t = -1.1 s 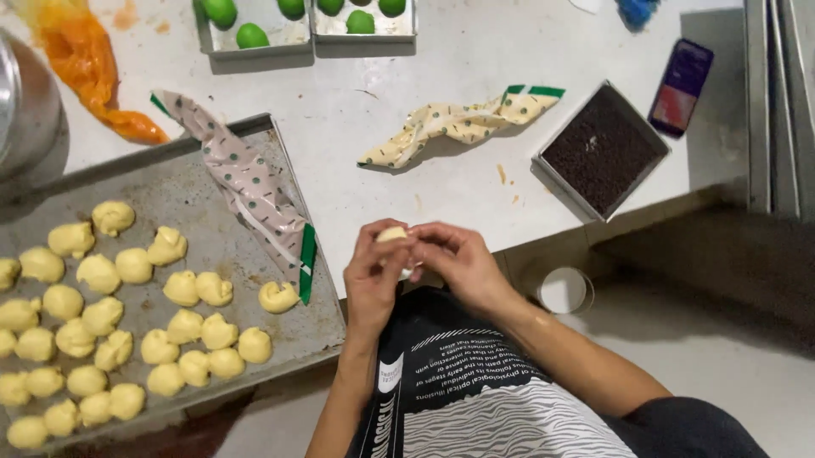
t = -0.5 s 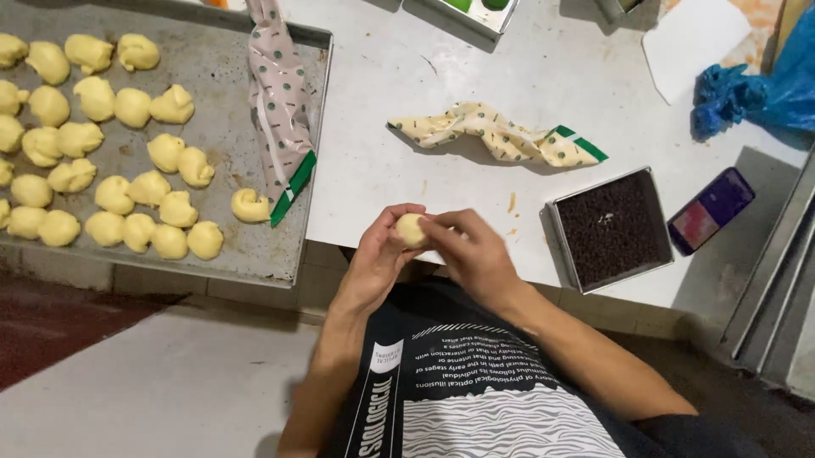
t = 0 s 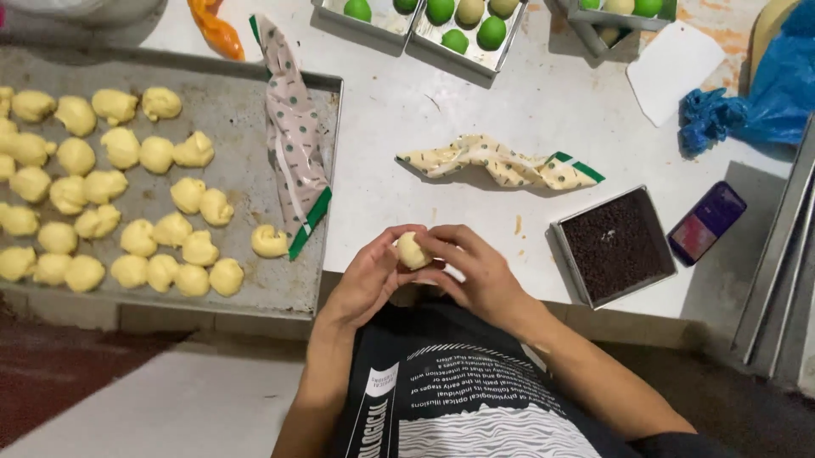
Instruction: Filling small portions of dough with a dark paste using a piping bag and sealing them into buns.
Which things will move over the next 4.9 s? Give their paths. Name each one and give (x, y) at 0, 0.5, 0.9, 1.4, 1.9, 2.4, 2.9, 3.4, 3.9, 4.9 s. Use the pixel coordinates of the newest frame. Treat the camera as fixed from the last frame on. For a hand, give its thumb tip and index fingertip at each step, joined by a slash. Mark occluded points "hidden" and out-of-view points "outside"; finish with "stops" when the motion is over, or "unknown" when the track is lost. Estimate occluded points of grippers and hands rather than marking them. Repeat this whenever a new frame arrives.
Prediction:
pale yellow dough bun: (413, 249) (388, 232) (399, 232) (464, 106) (475, 81) (485, 57) stops
yellow dough portion: (189, 195) (189, 195) (189, 195) (189, 195) (189, 195) (189, 195) (126, 146) (335, 242) (448, 253) (326, 205)
left hand: (395, 242)/(424, 227) (386, 244)/(400, 214) (404, 233)/(412, 209) (478, 110)/(467, 85) (495, 63)/(465, 28) (289, 201)/(282, 183) (144, 306)/(145, 289) (293, 202)/(342, 224) (414, 199)/(430, 242) (354, 211)/(335, 182)
right hand: (422, 266)/(418, 240) (392, 231)/(392, 222) (409, 229)/(412, 219) (514, 160)/(527, 124) (542, 169)/(545, 152) (337, 226)/(327, 203) (131, 154)/(130, 125) (350, 238)/(355, 222) (450, 266)/(458, 250) (433, 157)/(449, 173)

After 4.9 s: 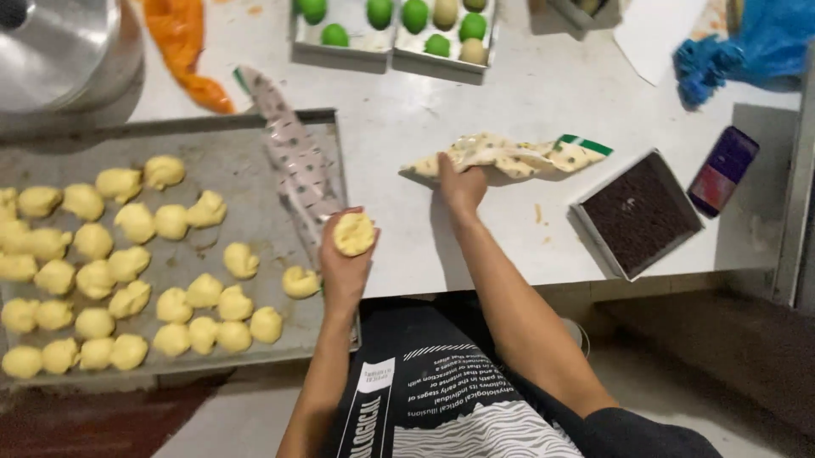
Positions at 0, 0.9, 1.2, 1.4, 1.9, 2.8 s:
yellow dough portion: (353, 233) (437, 246) (419, 241) (447, 245) (457, 226) (431, 247)
cream patterned piping bag: (504, 155) (511, 182) (521, 157) (525, 150) stops
left hand: (380, 231)/(355, 208) (455, 262)/(446, 226) (447, 247)/(427, 217) (477, 257)/(456, 215) (425, 235)/(427, 223) (422, 254)/(422, 235)
right hand: (439, 157)/(457, 168) (503, 170)/(485, 205) (464, 182)/(482, 176) (458, 230)/(452, 231) (490, 212)/(472, 208) (440, 260)/(440, 254)

